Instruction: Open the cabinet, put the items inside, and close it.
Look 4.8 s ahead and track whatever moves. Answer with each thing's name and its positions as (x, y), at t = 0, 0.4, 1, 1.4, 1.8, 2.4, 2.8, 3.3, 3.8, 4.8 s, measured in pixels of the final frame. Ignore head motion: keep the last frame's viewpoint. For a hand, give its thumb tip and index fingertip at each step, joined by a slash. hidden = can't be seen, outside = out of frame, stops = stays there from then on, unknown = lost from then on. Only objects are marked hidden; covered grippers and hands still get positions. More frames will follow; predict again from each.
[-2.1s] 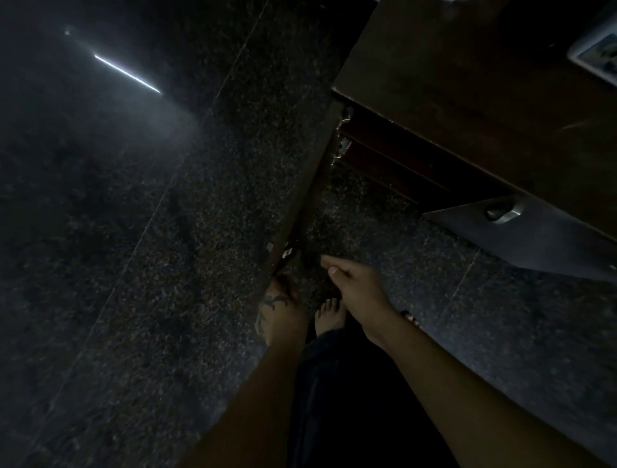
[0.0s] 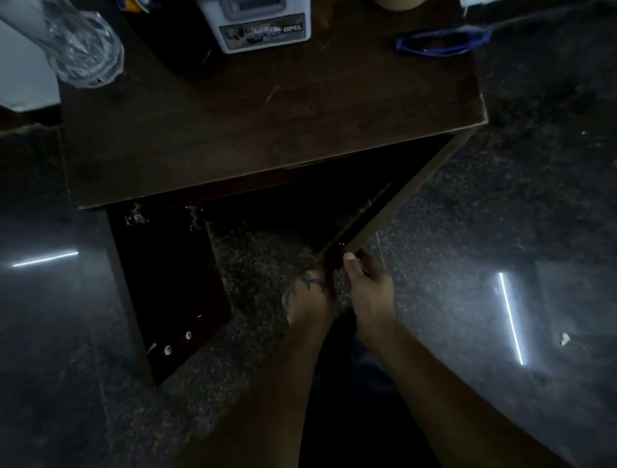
dark wooden cabinet door: (395, 198) (418, 211) (449, 220) (461, 218) (462, 218) (459, 229) stops
blue-framed sunglasses: (443, 41) (443, 41) (443, 41) (443, 41) (443, 41) (443, 41) (443, 41) (442, 44) (419, 103) (312, 221)
left hand: (327, 278)/(322, 285) (408, 331)/(383, 343) (502, 380)/(460, 355) (478, 308)/(472, 307) (476, 265)/(466, 255) (418, 80)/(405, 81) (399, 38)/(376, 24) (411, 40)/(393, 32) (394, 100)/(359, 91) (292, 233)/(270, 223)
right hand: (348, 254)/(342, 248) (395, 280)/(388, 273) (472, 300)/(468, 275) (506, 297)/(504, 266) (511, 279)/(529, 254) (490, 89)/(500, 68) (492, 40)/(511, 17) (488, 39)/(487, 22) (459, 103)/(475, 82) (338, 217)/(350, 195)

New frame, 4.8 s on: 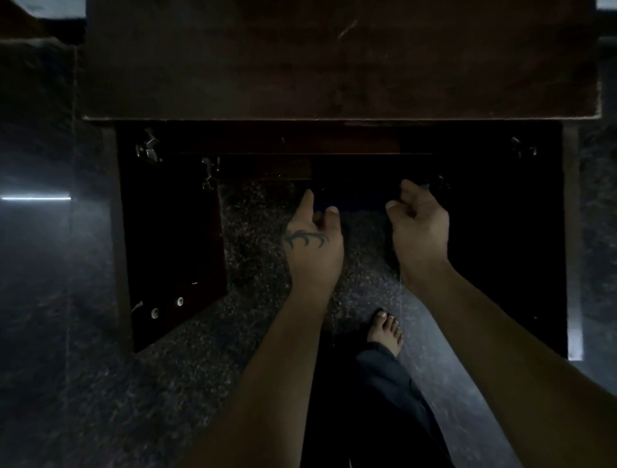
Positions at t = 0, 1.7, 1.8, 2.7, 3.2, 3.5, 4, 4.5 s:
dark wooden cabinet door: (169, 232) (169, 232) (169, 232) (169, 232) (169, 232) (161, 231) (193, 223) (222, 192)
blue-framed sunglasses: (357, 198) (341, 143) stops
right hand: (390, 198)/(406, 176) (371, 158)/(373, 147) (367, 165)/(372, 154) (318, 261)/(337, 233) (218, 296)/(235, 265) (183, 309)/(201, 277) (229, 299)/(222, 297) (302, 226)/(297, 231)

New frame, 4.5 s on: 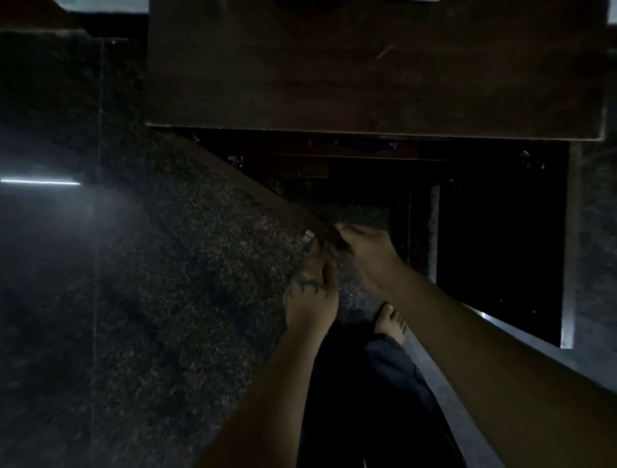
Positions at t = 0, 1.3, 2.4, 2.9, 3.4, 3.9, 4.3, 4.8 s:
dark wooden cabinet door: (255, 191) (270, 158) stops
dark wooden cabinet door: (506, 236) (506, 236) (507, 238) (474, 228) (467, 209) (462, 190) (458, 168) (454, 164)
left hand: (332, 273)/(317, 246) (381, 225)/(366, 197) (534, 322)/(512, 297) (486, 318)/(469, 308) (421, 270)/(407, 270) (386, 214)/(373, 227) (376, 183)/(366, 181) (361, 176)/(355, 170)
right hand: (334, 225)/(328, 230) (392, 213)/(382, 201) (556, 334)/(545, 321) (483, 313)/(469, 308) (423, 274)/(417, 278) (392, 225)/(395, 222) (375, 200)/(382, 172) (375, 183)/(388, 157)

